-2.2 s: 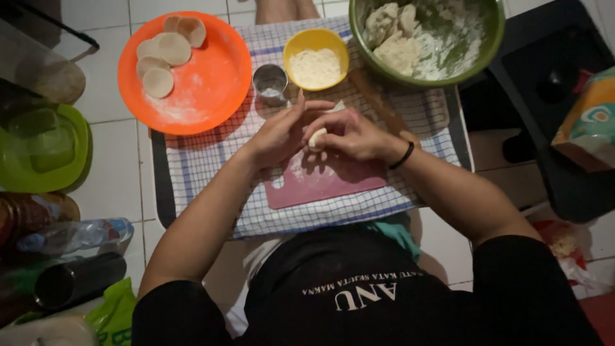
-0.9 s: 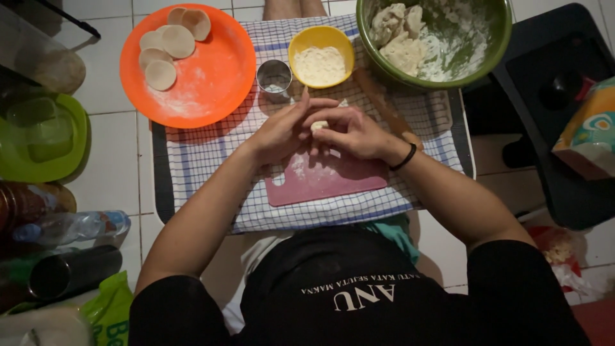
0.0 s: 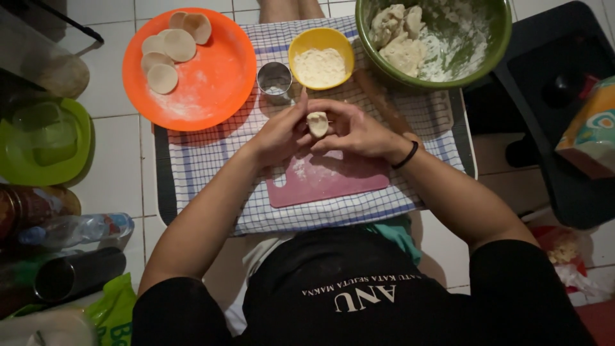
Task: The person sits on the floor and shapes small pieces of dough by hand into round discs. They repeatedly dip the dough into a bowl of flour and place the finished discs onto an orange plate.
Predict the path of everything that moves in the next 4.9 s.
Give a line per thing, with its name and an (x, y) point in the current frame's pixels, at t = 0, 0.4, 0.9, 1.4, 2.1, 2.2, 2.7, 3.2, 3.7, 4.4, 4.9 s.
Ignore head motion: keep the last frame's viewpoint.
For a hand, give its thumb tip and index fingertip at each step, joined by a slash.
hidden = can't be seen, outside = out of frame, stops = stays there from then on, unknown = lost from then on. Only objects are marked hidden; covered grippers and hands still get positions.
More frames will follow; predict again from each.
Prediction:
small piece of dough: (317, 123) (318, 124) (318, 128) (321, 138) (314, 124) (316, 127) (318, 116) (319, 119) (323, 123) (314, 114) (317, 116)
left hand: (304, 93)/(337, 101) (305, 94)/(334, 102) (306, 93)/(336, 99) (306, 91)/(336, 102) (305, 95)/(337, 103) (306, 96)/(335, 102) (329, 111)/(339, 102) (333, 119)/(336, 107) (330, 125)/(334, 115) (319, 111)/(327, 119) (320, 112)/(329, 121)
right hand: (314, 146)/(301, 108) (315, 141)/(305, 115) (313, 146)/(304, 119) (313, 141)/(304, 135) (311, 138)/(297, 112) (312, 134)/(299, 117) (319, 128)/(305, 105) (324, 133)/(313, 79) (326, 127)/(317, 75) (318, 124)/(311, 82) (315, 130)/(313, 83)

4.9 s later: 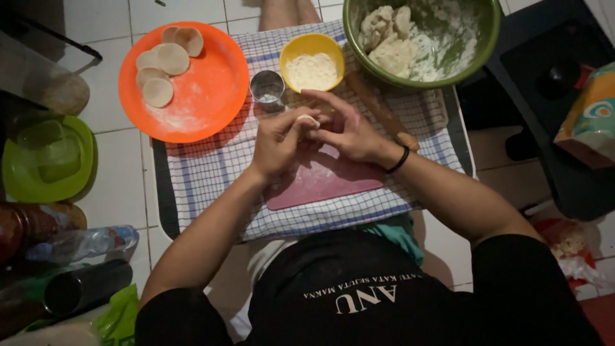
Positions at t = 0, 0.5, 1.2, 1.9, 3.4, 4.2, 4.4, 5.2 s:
small piece of dough: (307, 120) (306, 112) (303, 120) (298, 118) hidden (302, 52) (294, 47) (304, 50)
left hand: (310, 116)/(320, 125) (307, 114)/(315, 90) (313, 135)/(315, 118) (292, 117)/(294, 109) (302, 70)/(297, 75) (304, 36)/(305, 35) (317, 59)/(298, 36) (313, 58)/(302, 51)
right hand: (308, 135)/(302, 88) (312, 121)/(308, 81) (317, 122)/(310, 85) (305, 127)/(300, 114) (305, 139)/(296, 129) (305, 138)/(294, 124) stops

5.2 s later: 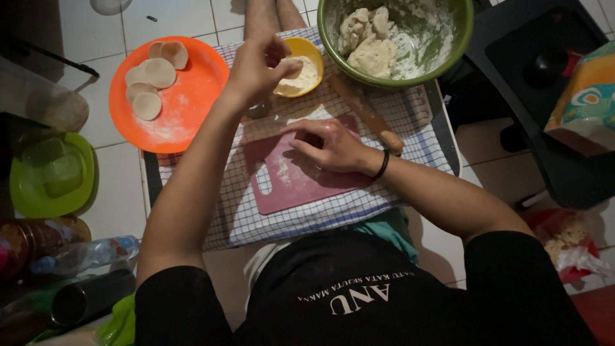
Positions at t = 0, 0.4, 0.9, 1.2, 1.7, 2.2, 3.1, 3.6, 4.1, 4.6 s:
small piece of dough: (289, 56) (294, 57) (297, 68) (296, 71) (290, 67) (283, 62) (290, 53) (294, 54) (300, 57) (302, 67)
left hand: (299, 63)/(288, 57) (303, 60)/(295, 63) (289, 63)/(293, 61) (284, 68)/(294, 61) (296, 61)/(291, 57) (288, 56)/(271, 65) (295, 49)/(281, 55) (300, 52)/(285, 55) (307, 58)/(291, 58) (312, 66)/(303, 73)
right hand: (292, 144)/(280, 132) (294, 145)/(283, 136) (292, 146)/(282, 138) (291, 147)/(281, 140) (291, 148)/(281, 141) (292, 146)/(283, 138) (291, 147)/(281, 140) (291, 146)/(280, 140) (291, 148)/(281, 141) (301, 139)/(295, 134)

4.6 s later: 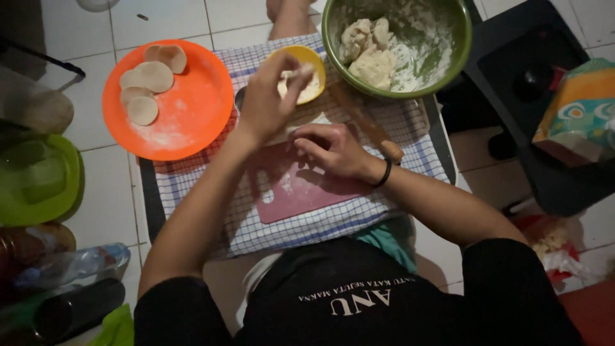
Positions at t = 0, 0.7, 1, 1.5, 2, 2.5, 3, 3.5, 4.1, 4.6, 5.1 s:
small piece of dough: (301, 72) (298, 126) (299, 127) (308, 126) (300, 127) (298, 116) (296, 121) (305, 122) (305, 114) (305, 120) (301, 128)
left hand: (311, 71)/(301, 78) (306, 122)/(304, 117) (302, 119)/(298, 120) (310, 124)/(307, 124) (297, 114)/(295, 119) (315, 134)/(307, 106) (299, 121)/(299, 130) (296, 115)/(303, 131) (290, 115)/(303, 115) (301, 121)/(305, 117) (294, 115)/(297, 119)
right hand: (298, 144)/(292, 138) (303, 128)/(302, 125) (300, 128)/(298, 128) (300, 133)/(302, 133) (296, 144)/(294, 124) (303, 121)/(296, 101) (307, 117)/(310, 138) (299, 123)/(312, 139) (297, 121)/(302, 128) (296, 132)/(303, 142) (292, 132)/(303, 142)

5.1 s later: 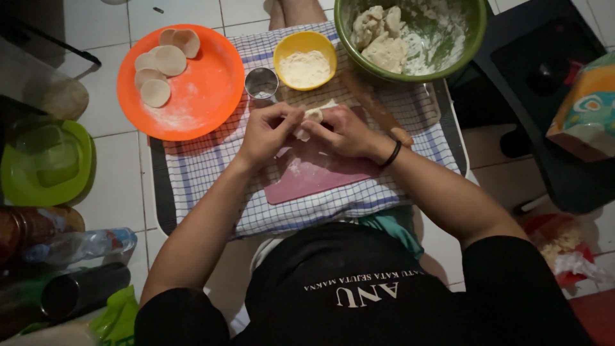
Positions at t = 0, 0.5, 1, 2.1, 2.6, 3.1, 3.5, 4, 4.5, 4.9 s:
small piece of dough: (308, 121) (308, 122) (305, 113) (302, 113) (307, 110) (312, 107) (313, 111) (314, 105) stops
left hand: (302, 109)/(304, 113) (306, 113)/(307, 110) (303, 109)/(303, 108) (300, 103)/(298, 97) (301, 105)/(302, 98) (314, 119)/(310, 96) (311, 123)/(311, 105) (311, 119)/(306, 86) (303, 108)/(306, 95) (300, 100)/(303, 91)
right hand: (299, 124)/(311, 135) (304, 124)/(320, 134) (298, 125)/(311, 138) (299, 133)/(295, 101) (303, 122)/(298, 104) (308, 113)/(307, 113) (308, 113)/(312, 116) (311, 102)/(300, 109) (314, 104)/(306, 110) (315, 95)/(306, 109)

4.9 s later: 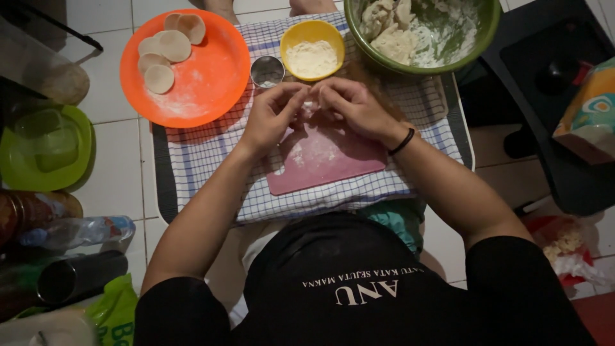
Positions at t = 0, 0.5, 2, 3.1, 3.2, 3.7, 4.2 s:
small piece of dough: (316, 95) (324, 98) (318, 112) (321, 96) (321, 102) stops
right hand: (322, 87)/(312, 101) (312, 107)/(306, 92) (310, 121)/(301, 92) (319, 98)/(309, 74) (315, 101)/(304, 96) (312, 113)/(303, 95) (307, 115)/(300, 93)

